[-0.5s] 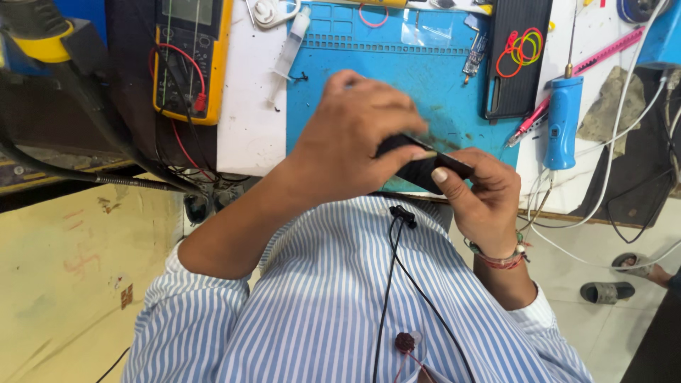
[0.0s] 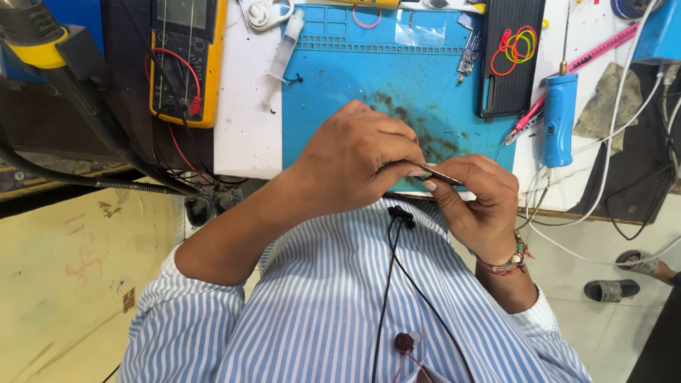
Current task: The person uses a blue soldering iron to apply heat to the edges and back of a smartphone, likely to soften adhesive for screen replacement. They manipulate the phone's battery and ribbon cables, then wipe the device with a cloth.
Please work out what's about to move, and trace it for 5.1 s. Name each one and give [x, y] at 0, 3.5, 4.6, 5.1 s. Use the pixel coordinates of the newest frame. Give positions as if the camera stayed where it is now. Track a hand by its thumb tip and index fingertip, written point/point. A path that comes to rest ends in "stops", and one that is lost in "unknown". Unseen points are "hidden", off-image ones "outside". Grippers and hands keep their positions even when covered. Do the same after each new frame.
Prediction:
black smartphone: [431, 173] [506, 148] [517, 138] [479, 151]
orange and purple paper sleeve: hidden outside [366, 105] [352, 112]
left hand: [414, 173]/[415, 164] outside [386, 128]/[384, 57] [374, 143]/[393, 79]
right hand: [427, 181]/[433, 169] [517, 189]/[510, 158] [510, 173]/[522, 144] [480, 183]/[482, 172]

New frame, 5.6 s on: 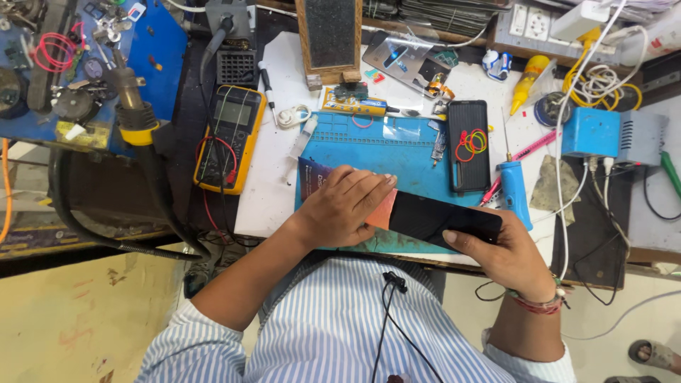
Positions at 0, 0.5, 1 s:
black smartphone: [438, 221] [432, 225] [412, 220]
orange and purple paper sleeve: [349, 196] [366, 206] [366, 205]
left hand: [374, 225]/[392, 178] [395, 235]/[414, 192] [402, 227]/[408, 180]
right hand: [451, 238]/[452, 236] [432, 234]/[430, 232] [423, 232]/[425, 215]

